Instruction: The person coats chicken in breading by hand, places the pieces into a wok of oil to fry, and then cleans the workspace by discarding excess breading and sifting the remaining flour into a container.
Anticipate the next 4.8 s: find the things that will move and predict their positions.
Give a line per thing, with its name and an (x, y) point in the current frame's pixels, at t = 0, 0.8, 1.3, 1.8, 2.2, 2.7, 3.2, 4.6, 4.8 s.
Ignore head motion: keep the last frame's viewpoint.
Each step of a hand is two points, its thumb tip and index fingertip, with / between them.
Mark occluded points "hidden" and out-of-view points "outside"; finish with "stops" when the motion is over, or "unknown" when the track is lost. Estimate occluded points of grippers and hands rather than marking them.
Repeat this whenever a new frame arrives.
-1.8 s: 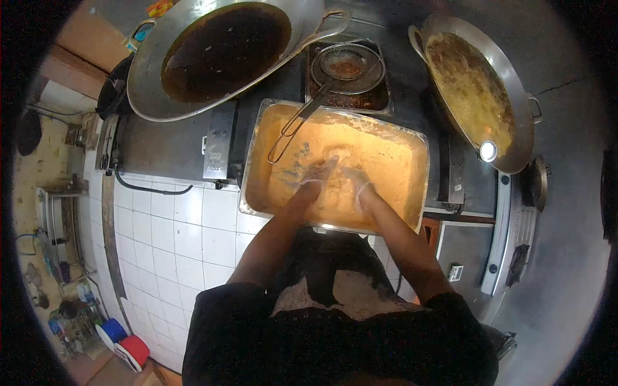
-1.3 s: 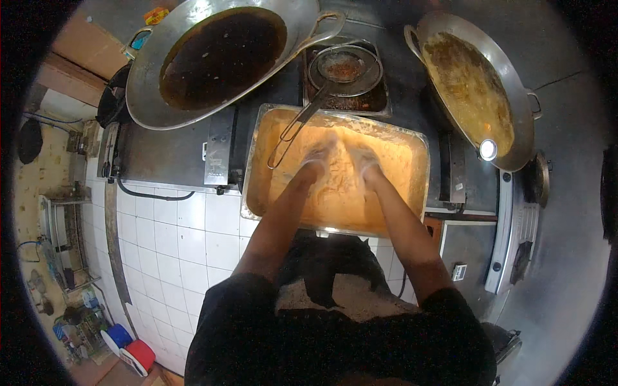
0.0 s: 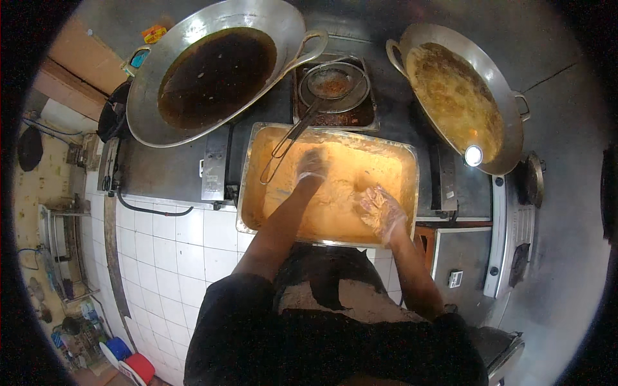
handful of breaded chicken: (372, 207) (384, 207) (380, 210) (375, 191) (375, 192) (369, 231) (428, 207) hidden hidden
left hand: (331, 161)/(319, 152) (333, 177)/(324, 167) (354, 210)/(351, 187) (355, 184)/(363, 179) (362, 198)/(368, 182) (302, 197)/(300, 185) (299, 192)/(296, 182) (307, 214)/(315, 201) (333, 202)/(339, 188)
right hand: (384, 193)/(376, 188) (402, 194)/(389, 190) (398, 198)/(384, 195) (414, 191)/(393, 182) (406, 184)/(391, 181) (378, 239)/(370, 230) (444, 216)/(430, 201) (401, 194)/(393, 192) (354, 193)/(352, 192)

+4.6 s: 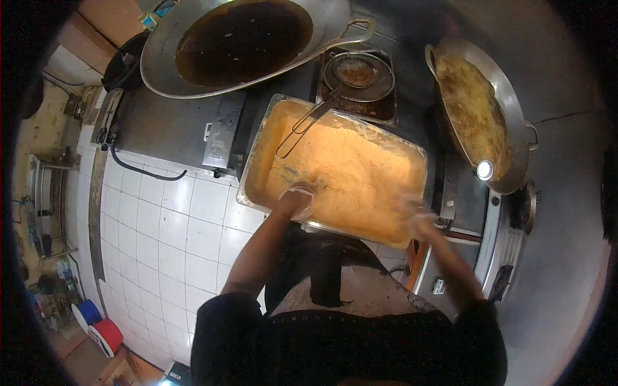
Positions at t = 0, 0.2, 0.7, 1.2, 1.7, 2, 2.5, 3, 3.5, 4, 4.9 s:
handful of breaded chicken: hidden hidden hidden (361, 201) (397, 210) (401, 210) (375, 195) (382, 229) (521, 153) (504, 112) hidden
left hand: (307, 197)/(317, 186) (337, 190)/(345, 177) (326, 179)/(328, 174) (346, 184)/(344, 166) (374, 198)/(372, 189) (373, 203)/(373, 187) (359, 194)/(360, 182) (313, 169)/(307, 168) (303, 179)/(300, 176) (291, 217)/(288, 217) (233, 255)/(234, 251)
right hand: (408, 193)/(399, 190) (359, 185)/(355, 183) (372, 191)/(370, 181) (370, 190)/(360, 188) (412, 205)/(403, 200) (422, 202)/(411, 191) (388, 188)/(380, 182) (379, 241)/(374, 232) (538, 142)/(523, 136) (503, 100)/(499, 99) (436, 229)/(442, 222)

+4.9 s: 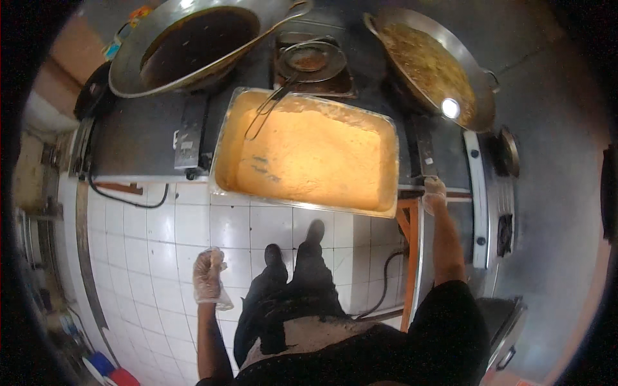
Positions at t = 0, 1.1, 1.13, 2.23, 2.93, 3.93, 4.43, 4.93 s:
metal tray of orange breading: (307, 152) (307, 152) (307, 152) (209, 319) outside outside outside outside
left hand: (217, 255)/(218, 252) (250, 209)/(247, 207) (252, 201)/(250, 200) (223, 346)/(225, 343) outside outside outside outside
right hand: (424, 191)/(427, 183) (419, 181)/(414, 180) (416, 179)/(410, 178) (218, 314)/(216, 305) outside outside outside outside

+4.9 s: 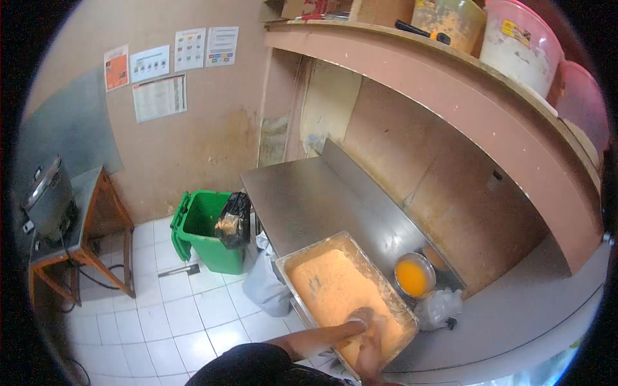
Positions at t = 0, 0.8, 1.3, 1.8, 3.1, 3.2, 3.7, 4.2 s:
dark cleaning cloth: hidden hidden hidden (45, 238) (47, 243) (42, 253) hidden hidden
left hand: (367, 321)/(364, 320) (178, 339)/(189, 339) outside outside unknown
right hand: (367, 334)/(370, 326) (253, 340)/(254, 341) (161, 330)/(165, 332) (58, 295)/(62, 297) (47, 247)/(47, 242) (43, 254)/(41, 251) unknown

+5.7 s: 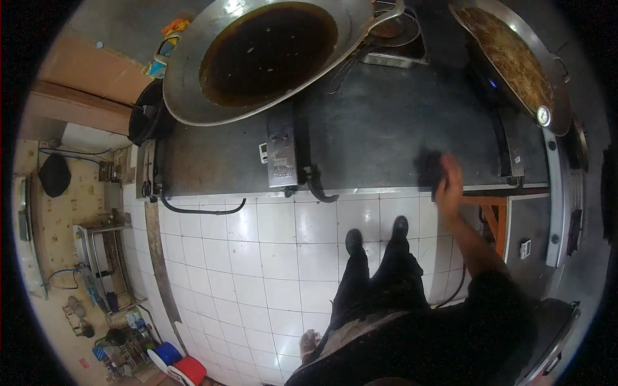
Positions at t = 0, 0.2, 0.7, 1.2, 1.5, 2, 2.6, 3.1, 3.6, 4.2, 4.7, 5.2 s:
dark cleaning cloth: (432, 170) (425, 130) (488, 187) (474, 151) (480, 240) (504, 158) (518, 208) (510, 224) (516, 233) (516, 233) hidden hidden
left hand: (308, 333)/(314, 330) (310, 335)/(312, 336) (297, 321)/(296, 326) (298, 309)/(295, 308) (306, 294)/(301, 292) (331, 285)/(325, 283) (370, 253)/(364, 249) (410, 234)/(407, 233) (461, 221)/(456, 216) (473, 315)/(467, 305) (411, 378)/(411, 361) outside
right hand: (439, 178)/(439, 160) (409, 141)/(408, 126) (471, 180)/(476, 169) (464, 148)/(464, 144) (488, 237)/(494, 227) (496, 179)/(496, 171) (511, 216)/(515, 208) (504, 241)/(508, 234) (466, 266)/(482, 253) (440, 333)/(439, 332) outside outside

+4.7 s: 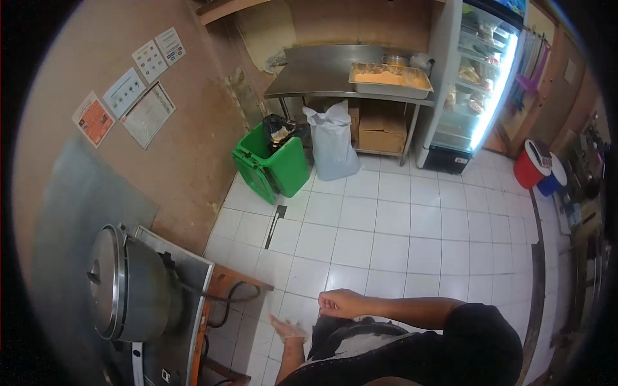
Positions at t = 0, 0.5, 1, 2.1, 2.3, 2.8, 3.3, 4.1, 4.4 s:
plastic container with green lid: hidden outside outside outside outside outside (318, 16) (320, 57) (321, 57)
left hand: (270, 315)/(274, 318) (277, 189)/(278, 197) (277, 145)/(279, 152) (283, 112)/(282, 121) (286, 113)/(285, 121) (274, 143)/(274, 150) (248, 119)/(249, 125) (305, 61)/(305, 65) (305, 58)/(304, 62)
right hand: (324, 311)/(328, 306) (409, 219)/(414, 219) (335, 88)/(337, 90) outside outside outside (331, 14)/(332, 10) (342, 55)/(345, 54) (344, 55)/(347, 55)

